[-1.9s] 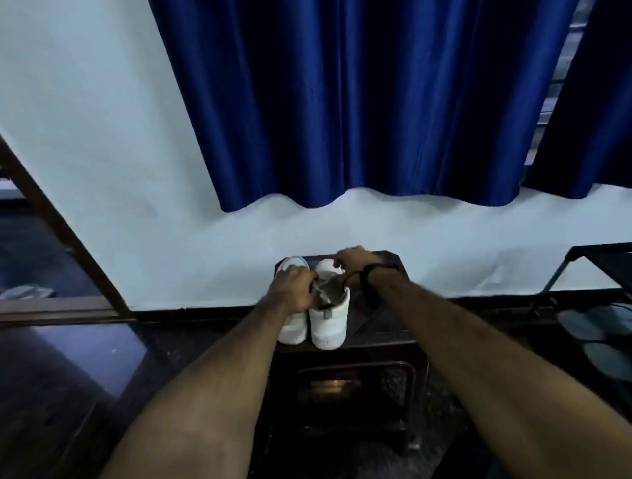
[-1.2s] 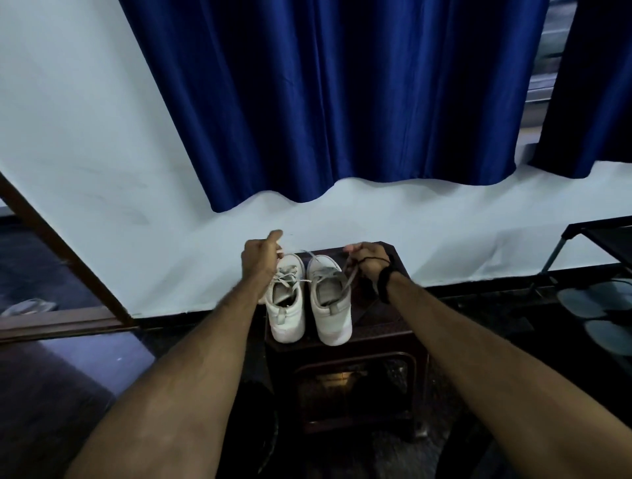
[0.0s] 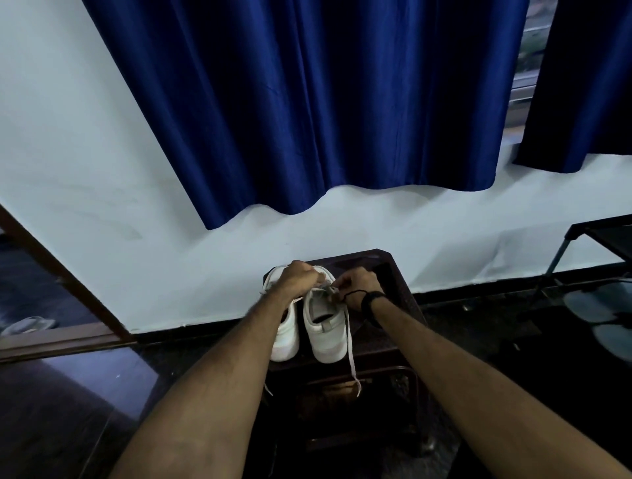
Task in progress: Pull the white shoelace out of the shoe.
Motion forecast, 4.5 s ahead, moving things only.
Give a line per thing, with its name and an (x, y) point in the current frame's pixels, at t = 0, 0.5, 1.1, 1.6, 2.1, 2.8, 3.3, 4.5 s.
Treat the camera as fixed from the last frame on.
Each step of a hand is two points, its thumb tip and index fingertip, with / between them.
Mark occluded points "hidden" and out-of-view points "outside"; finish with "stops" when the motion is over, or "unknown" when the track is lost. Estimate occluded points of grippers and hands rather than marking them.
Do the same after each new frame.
white shoelace: (344, 306) (336, 294) (319, 288) (319, 288) (328, 289) (319, 289) (326, 290) (319, 286)
left hand: (324, 280)/(321, 285) (322, 293)/(325, 289) (313, 266)/(313, 273) (303, 273)/(300, 281) (321, 291)/(323, 285) (276, 263)/(275, 250) (319, 291)/(314, 294) (302, 308)/(296, 294)
right hand: (333, 297)/(331, 289) (331, 300)/(336, 293) (324, 299)/(334, 292) (324, 300)/(332, 293) (324, 299)/(334, 291) (324, 298)/(335, 294) (325, 295)/(335, 293) (332, 281)/(328, 262)

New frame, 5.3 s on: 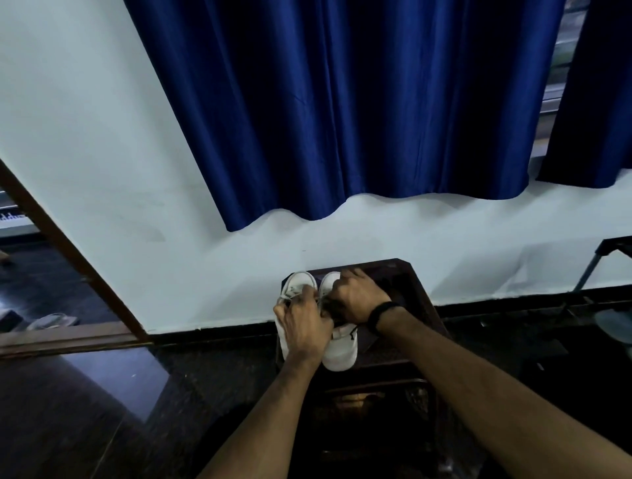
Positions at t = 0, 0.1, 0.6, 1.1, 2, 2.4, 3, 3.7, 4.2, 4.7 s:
white shoelace: (328, 295) (328, 297) (368, 309) (396, 308) (340, 295) (333, 289) (346, 295) (330, 293) (349, 290) (339, 299)
white sneaker: (339, 326) (338, 325) (342, 326) (344, 326) (341, 324) (340, 324) (342, 327) (344, 325) (351, 330) (351, 332)
left hand: (320, 315)/(315, 301) (321, 314)/(316, 300) (337, 308)/(329, 292) (335, 292)/(335, 297) (328, 273)/(326, 260) (312, 264)/(321, 261) (342, 295)/(337, 296) (314, 270)/(304, 265) (337, 313)/(332, 309) (337, 314)/(332, 316)
right hand: (335, 308)/(338, 305) (341, 304)/(345, 303) (357, 286)/(365, 275) (357, 296)/(363, 290) (360, 302)/(364, 291) (363, 298)/(363, 291) (358, 303)/(362, 292) (364, 311)/(358, 285) (360, 279)/(358, 276) (339, 303)/(346, 296)

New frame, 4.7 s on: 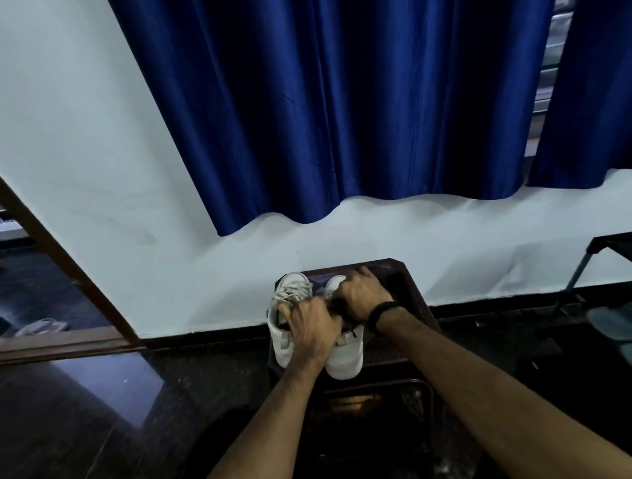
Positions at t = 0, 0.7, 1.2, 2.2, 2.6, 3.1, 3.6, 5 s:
white shoelace: (332, 298) (330, 296) (370, 298) (370, 301) (404, 296) (395, 296) (393, 297) (362, 298)
left hand: (330, 314)/(325, 316) (326, 315)/(327, 317) (326, 319)/(327, 317) (331, 317)/(340, 289) (342, 291)/(341, 292) (343, 295)/(344, 294) (344, 297)/(340, 301) (334, 310)/(335, 305)
right hand: (332, 302)/(339, 296) (329, 304)/(331, 297) (388, 275)/(389, 260) (367, 291)/(363, 293) (352, 296)/(361, 293) (353, 312)/(364, 296) (350, 311)/(359, 298) (354, 271)/(345, 271)

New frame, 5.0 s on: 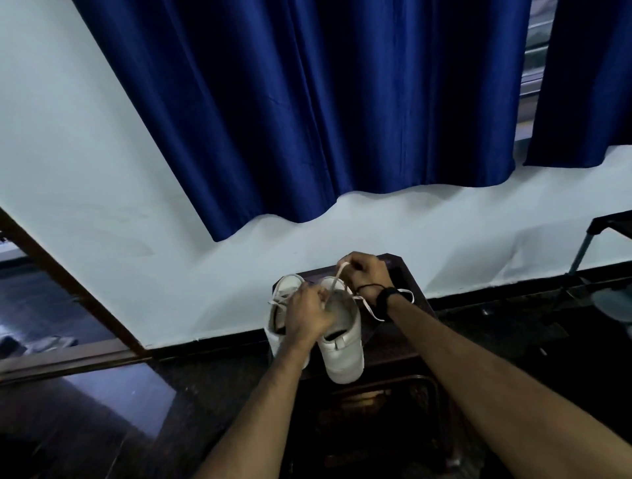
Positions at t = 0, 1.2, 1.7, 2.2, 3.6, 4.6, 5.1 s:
white shoelace: (357, 297) (395, 293) (396, 293) (398, 293) (379, 312) (398, 293) (404, 297)
left hand: (329, 311)/(330, 306) (324, 309)/(326, 311) (324, 309)/(325, 312) (326, 309)/(324, 311) (343, 304)/(346, 293) (325, 286)/(330, 290) (297, 285)/(301, 288)
right hand: (347, 270)/(339, 271) (333, 293)/(331, 288) (332, 291)/(335, 287) (334, 289)/(335, 287) (373, 297)/(374, 290) (360, 306)/(361, 301) (360, 312)/(360, 298)

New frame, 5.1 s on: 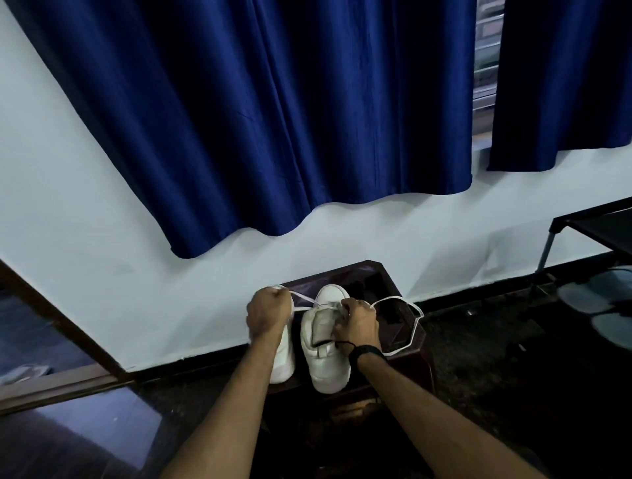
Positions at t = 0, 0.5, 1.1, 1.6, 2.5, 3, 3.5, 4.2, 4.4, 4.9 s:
white shoelace: (383, 300) (385, 303) (384, 299) (385, 297) (382, 296) (391, 295) (383, 304) (365, 331) (386, 297) (364, 329)
left hand: (280, 294)/(284, 297) (289, 275)/(297, 275) (329, 314)/(327, 316) (328, 315)/(331, 310) (312, 305)/(292, 280) (308, 303)/(248, 295) (307, 322)/(308, 317) stops
right hand: (342, 317)/(341, 304) (344, 319)/(343, 302) (340, 316)/(341, 307) (340, 318)/(340, 305) (340, 316)/(344, 308) (312, 299)/(316, 297) (334, 293)/(332, 280) (322, 291)/(316, 269) (308, 298)/(309, 295) (325, 294)/(317, 278)

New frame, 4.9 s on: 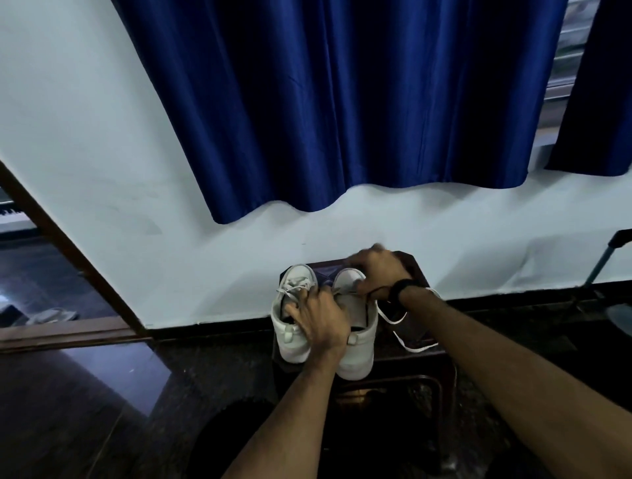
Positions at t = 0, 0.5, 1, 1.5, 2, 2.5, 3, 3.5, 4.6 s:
white shoelace: (393, 322) (394, 302) (417, 294) (413, 298) (420, 292) (416, 293) (414, 296) (419, 292) (422, 292)
left hand: (336, 308)/(333, 304) (336, 312)/(334, 306) (332, 304)/(332, 305) (341, 304)/(339, 281) (341, 279)/(346, 278) (331, 254)/(332, 253) (311, 233)/(313, 233) (360, 286)/(357, 286) (312, 240)/(323, 237)
right hand: (356, 280)/(349, 263) (395, 239)/(392, 235) (343, 292)/(341, 284) (405, 229)/(405, 222) (371, 302)/(373, 290) (370, 296)/(368, 285) (370, 301)/(370, 285) (365, 300)/(366, 293) (368, 302)/(367, 291)

